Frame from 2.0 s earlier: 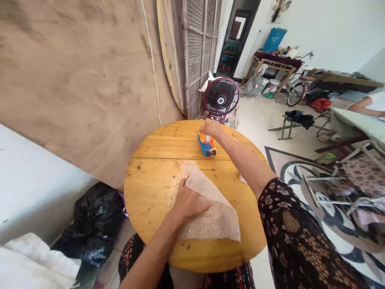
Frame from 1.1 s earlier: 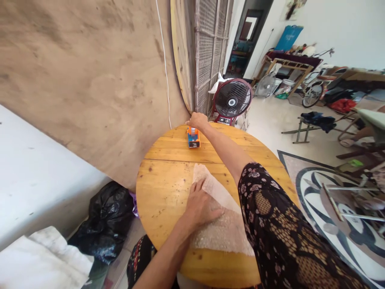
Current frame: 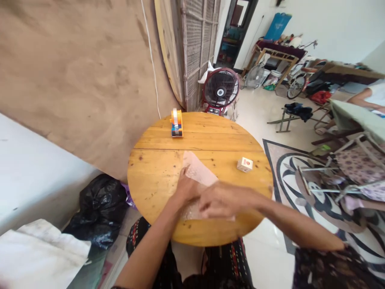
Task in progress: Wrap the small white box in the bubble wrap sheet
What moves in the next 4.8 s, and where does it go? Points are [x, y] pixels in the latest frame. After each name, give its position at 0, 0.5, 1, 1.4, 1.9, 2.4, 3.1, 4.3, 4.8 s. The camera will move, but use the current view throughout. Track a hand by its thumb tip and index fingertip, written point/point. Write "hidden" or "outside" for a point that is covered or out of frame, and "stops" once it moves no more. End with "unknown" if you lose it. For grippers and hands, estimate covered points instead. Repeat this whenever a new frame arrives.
bubble wrap sheet: [200, 178] [202, 188] [208, 190] [210, 188] [209, 189] [207, 187] [205, 192] [204, 196] [204, 196]
small white box: [245, 165] [245, 165] [245, 165] [245, 165] [243, 164] [224, 208] [212, 180] [209, 182] [209, 182]
left hand: [208, 189]/[205, 178] [208, 186]/[205, 172] [209, 189]/[207, 170] [215, 187]/[217, 169] [218, 191]/[215, 173] [219, 193]/[215, 175] [203, 171]/[208, 158] [203, 172]/[211, 164] [204, 173]/[212, 166]
right hand: [204, 210]/[201, 215] [212, 188]/[208, 184] [224, 182]/[227, 172] [226, 184]/[228, 174] [248, 173]/[250, 156] [238, 224]/[225, 201] [215, 189]/[213, 177] [211, 190]/[208, 176] [212, 190]/[207, 175]

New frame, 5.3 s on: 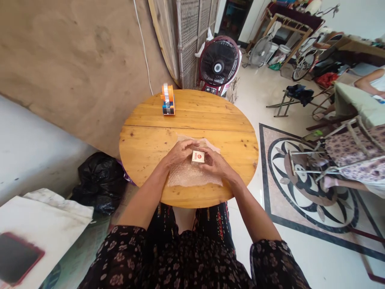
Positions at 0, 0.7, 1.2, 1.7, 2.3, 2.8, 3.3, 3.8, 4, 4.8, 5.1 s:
bubble wrap sheet: [192, 169] [192, 169] [193, 154] [193, 152] [197, 149] [198, 150] [198, 149] [198, 151] [197, 150] [196, 154] [194, 155]
left hand: [191, 151]/[200, 145] [195, 156]/[201, 149] [198, 156]/[202, 152] [191, 144]/[198, 149] [195, 153]/[193, 152] [193, 153]/[192, 154] [194, 153]/[192, 154] [193, 152]/[192, 154] [193, 152]/[192, 154] [196, 152]/[191, 153] [196, 153]/[192, 152]
right hand: [200, 166]/[197, 149] [201, 192]/[198, 163] [203, 168]/[201, 169] [203, 155]/[204, 158] [204, 152]/[206, 155] [206, 153]/[207, 156] [205, 152]/[202, 146] [202, 153]/[199, 147] [200, 151]/[202, 153] [201, 151]/[198, 153] [200, 156]/[194, 152]

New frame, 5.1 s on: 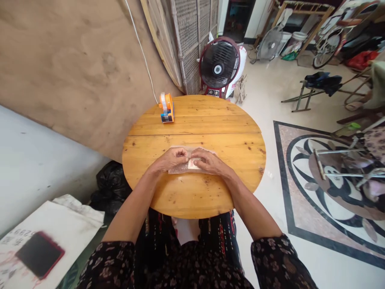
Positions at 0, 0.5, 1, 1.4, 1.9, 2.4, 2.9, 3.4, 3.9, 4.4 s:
bubble wrap sheet: [188, 162] [186, 159] [187, 159] [187, 156] [189, 155] [191, 156] [189, 154] [191, 154] [192, 156] [195, 158]
left hand: [189, 159]/[187, 159] [178, 167]/[167, 161] [188, 165]/[180, 166] [186, 165]/[183, 165] [190, 161]/[188, 166] [190, 164]/[189, 165] [191, 167]/[196, 165] [192, 170]/[199, 167] [194, 171]/[201, 165] [195, 169]/[201, 165]

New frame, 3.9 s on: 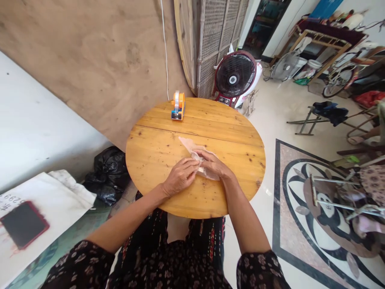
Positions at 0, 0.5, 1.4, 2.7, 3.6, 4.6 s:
bubble wrap sheet: [196, 156] [198, 158] [202, 161] [206, 163] [205, 161] [201, 160]
small white box: [200, 165] [201, 166] [203, 167] [206, 170] [206, 171] [202, 168]
right hand: [197, 163]/[192, 153] [201, 161]/[195, 152] [209, 166]/[209, 160] [215, 171]/[218, 172] [209, 163]/[212, 166] [206, 162]/[208, 164]

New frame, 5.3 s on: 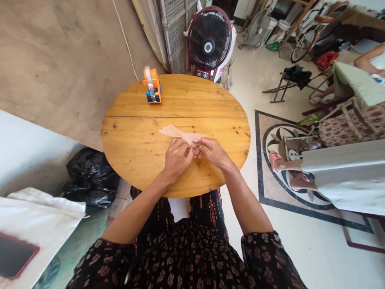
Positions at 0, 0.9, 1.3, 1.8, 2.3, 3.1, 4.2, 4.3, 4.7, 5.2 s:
bubble wrap sheet: [188, 139] [186, 141] [189, 136] [188, 138] [190, 138] [188, 138] [196, 133] stops
left hand: [192, 148]/[192, 151] [178, 149]/[180, 149] [186, 139]/[188, 135] [192, 146]/[190, 140] [189, 144]/[191, 138] [189, 145]/[193, 139] [189, 144]/[192, 144] stops
right hand: [199, 149]/[194, 148] [193, 151]/[186, 150] [194, 150]/[186, 148] [196, 148]/[188, 145] [199, 149]/[191, 142] [188, 125]/[187, 127] [198, 122]/[198, 123] [197, 122]/[198, 123] [192, 118]/[192, 120] [190, 114]/[194, 118]

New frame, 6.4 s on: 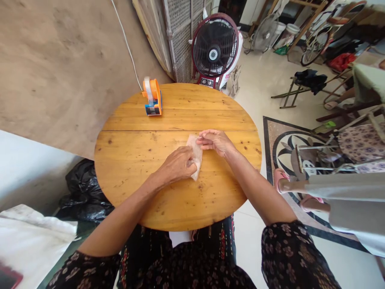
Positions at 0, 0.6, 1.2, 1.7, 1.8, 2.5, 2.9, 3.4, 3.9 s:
bubble wrap sheet: [196, 154] [197, 156] [194, 154] [195, 154] [194, 154] [194, 155] [193, 159] [189, 161] [188, 162]
left hand: [190, 164]/[190, 165] [192, 165]/[194, 165] [190, 165]/[192, 165] [191, 165]/[190, 167] [192, 165]/[191, 167] [192, 163]/[192, 155] [193, 173]/[194, 162] [189, 174]/[190, 171] [188, 172]/[192, 166]
right hand: [203, 135]/[201, 135] [199, 140]/[197, 138] [196, 158]/[194, 160] [199, 159]/[194, 161] [199, 162]/[192, 162] [192, 178]/[191, 157] [191, 176]/[190, 165] [189, 169]/[194, 169] [190, 182]/[187, 162]

